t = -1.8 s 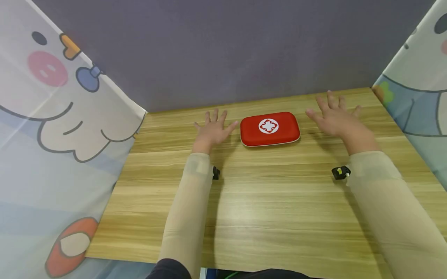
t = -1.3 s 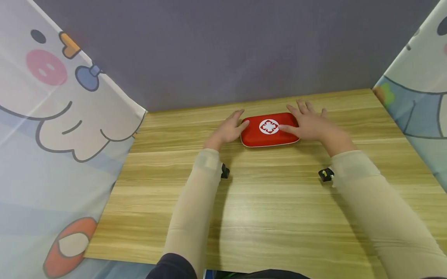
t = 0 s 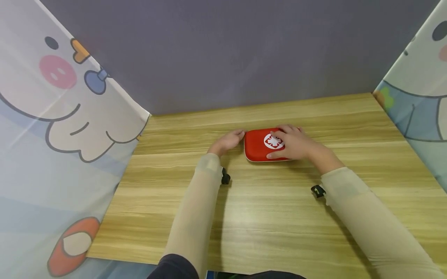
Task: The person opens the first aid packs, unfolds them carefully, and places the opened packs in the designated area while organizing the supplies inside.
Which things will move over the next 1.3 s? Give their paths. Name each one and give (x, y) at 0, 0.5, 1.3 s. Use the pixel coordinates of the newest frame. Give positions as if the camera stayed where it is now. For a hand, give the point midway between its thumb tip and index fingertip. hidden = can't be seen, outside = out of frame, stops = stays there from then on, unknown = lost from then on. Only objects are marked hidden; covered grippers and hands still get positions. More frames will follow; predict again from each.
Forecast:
left hand: (248, 132) (247, 136) (241, 140)

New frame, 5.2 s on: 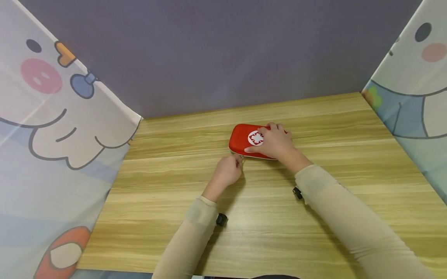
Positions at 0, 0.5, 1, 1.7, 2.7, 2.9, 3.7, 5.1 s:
left hand: (239, 168) (240, 167) (238, 165) (240, 164) (241, 154) (241, 153) (241, 157) (245, 171)
right hand: (253, 140) (265, 145) (268, 150) (264, 150) (258, 157) stops

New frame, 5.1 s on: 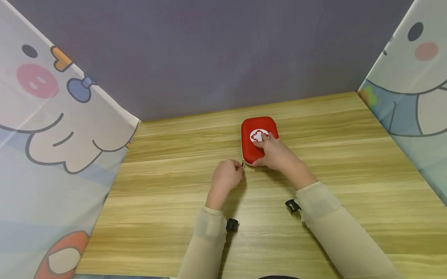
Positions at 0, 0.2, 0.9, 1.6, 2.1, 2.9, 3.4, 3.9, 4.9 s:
red zippered first aid case: (260, 141) (260, 141) (264, 141) (269, 149) (268, 147) stops
left hand: (242, 172) (242, 175) (241, 176) (230, 160) (232, 158) (234, 162) (235, 166) (237, 169) (238, 175)

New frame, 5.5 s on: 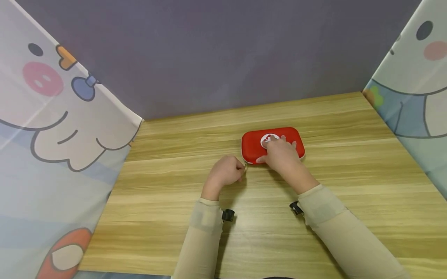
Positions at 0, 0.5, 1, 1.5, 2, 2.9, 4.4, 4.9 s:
red zippered first aid case: (272, 146) (273, 146) (272, 145) (272, 145) (268, 148) (252, 146) (255, 144) (256, 144)
left hand: (240, 176) (246, 178) (247, 176) (247, 171) (236, 148) (240, 149) (245, 149) (245, 142)
right hand: (261, 153) (261, 153) (260, 152) (260, 152) (257, 155) (265, 161) (252, 160) (253, 155)

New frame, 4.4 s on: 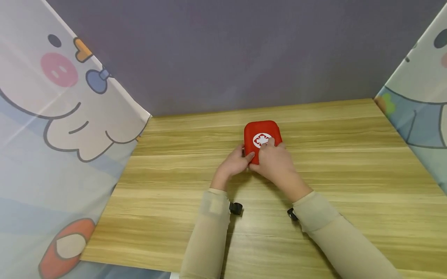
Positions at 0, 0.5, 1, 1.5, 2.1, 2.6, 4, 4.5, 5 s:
red zippered first aid case: (263, 145) (264, 145) (264, 144) (264, 143) (264, 142) (265, 141) (276, 141) (272, 145) (270, 145)
left hand: (253, 150) (253, 142) (250, 144) (250, 145) (249, 141) (250, 150) (242, 147) (236, 148) (238, 152)
right hand: (260, 160) (261, 156) (261, 155) (261, 153) (262, 148) (265, 153) (322, 147) (308, 153) (301, 158)

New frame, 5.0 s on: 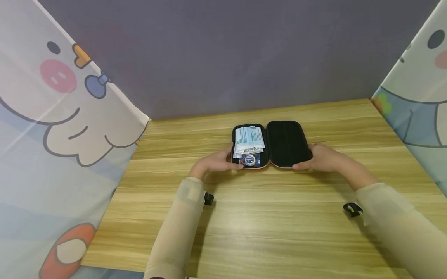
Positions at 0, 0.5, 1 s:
right hand: (300, 157) (299, 153) (282, 136)

